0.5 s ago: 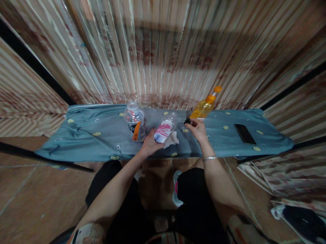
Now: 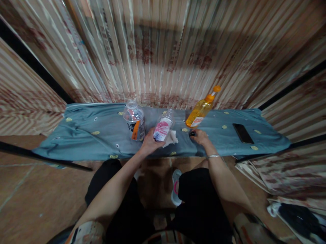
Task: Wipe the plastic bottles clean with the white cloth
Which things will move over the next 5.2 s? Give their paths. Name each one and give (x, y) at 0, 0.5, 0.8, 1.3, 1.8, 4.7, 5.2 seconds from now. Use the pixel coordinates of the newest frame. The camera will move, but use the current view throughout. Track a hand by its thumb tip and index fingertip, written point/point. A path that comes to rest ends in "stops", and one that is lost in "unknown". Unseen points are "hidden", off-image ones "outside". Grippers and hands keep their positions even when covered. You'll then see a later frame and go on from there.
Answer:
small clear bottle with pink label: (163, 127) (164, 126) (166, 124) (171, 125) (172, 126) (168, 123) (169, 122)
white cloth: (171, 138) (171, 138) (171, 138) (171, 138) (167, 138) (163, 135) (163, 135)
left hand: (164, 143)/(159, 131) (166, 141)/(161, 130) (170, 139)/(164, 129) (168, 139)/(158, 124) (159, 142)/(158, 139) (133, 136)/(123, 126) (143, 136)/(133, 128)
right hand: (192, 137)/(189, 133) (194, 132)/(196, 126) (174, 128)/(177, 121) (166, 130)/(170, 127) (167, 128)/(172, 127) (163, 130)/(169, 126) unknown

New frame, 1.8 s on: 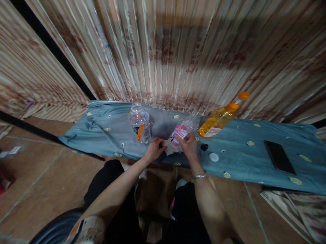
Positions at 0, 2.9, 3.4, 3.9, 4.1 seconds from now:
left hand: (165, 147)/(165, 144) (139, 138)/(131, 126) (149, 138)/(141, 129) unknown

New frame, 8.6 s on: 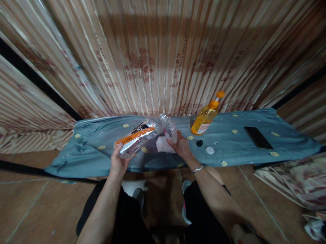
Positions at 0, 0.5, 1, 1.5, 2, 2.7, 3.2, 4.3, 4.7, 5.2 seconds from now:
large clear bottle with orange and black label: hidden (136, 136) (136, 136) (136, 135) (134, 134) (134, 135) (135, 134) (140, 133) stops

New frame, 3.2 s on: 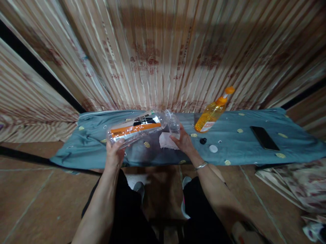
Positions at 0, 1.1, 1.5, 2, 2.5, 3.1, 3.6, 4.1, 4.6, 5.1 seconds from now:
small clear bottle with pink label: (174, 125) (177, 128) (177, 128) (178, 127) (180, 126) (175, 127) (174, 126) (174, 125) (174, 125) (177, 127)
large clear bottle with orange and black label: (138, 128) (142, 127) (144, 127) (144, 127) (148, 129) (144, 126) (144, 127) (142, 128) (141, 126) (146, 127)

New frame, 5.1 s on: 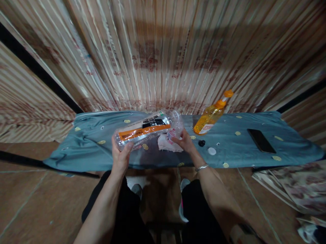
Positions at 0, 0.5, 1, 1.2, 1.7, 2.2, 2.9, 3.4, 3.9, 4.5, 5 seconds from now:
left hand: (133, 141)/(122, 128) (130, 144)/(119, 130) (130, 146)/(117, 130) (131, 146)/(118, 130) (130, 146)/(115, 128) (130, 145)/(115, 128) (131, 145)/(114, 127) (130, 145)/(115, 127) (129, 145)/(114, 130) (129, 144)/(119, 132) (129, 145)/(120, 134)

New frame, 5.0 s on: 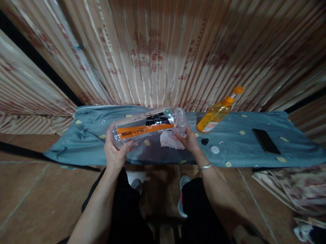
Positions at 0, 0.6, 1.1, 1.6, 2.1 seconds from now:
left hand: (132, 140)/(122, 128) (132, 140)/(123, 131) (132, 142)/(123, 132) (135, 146)/(121, 126) (136, 146)/(123, 131)

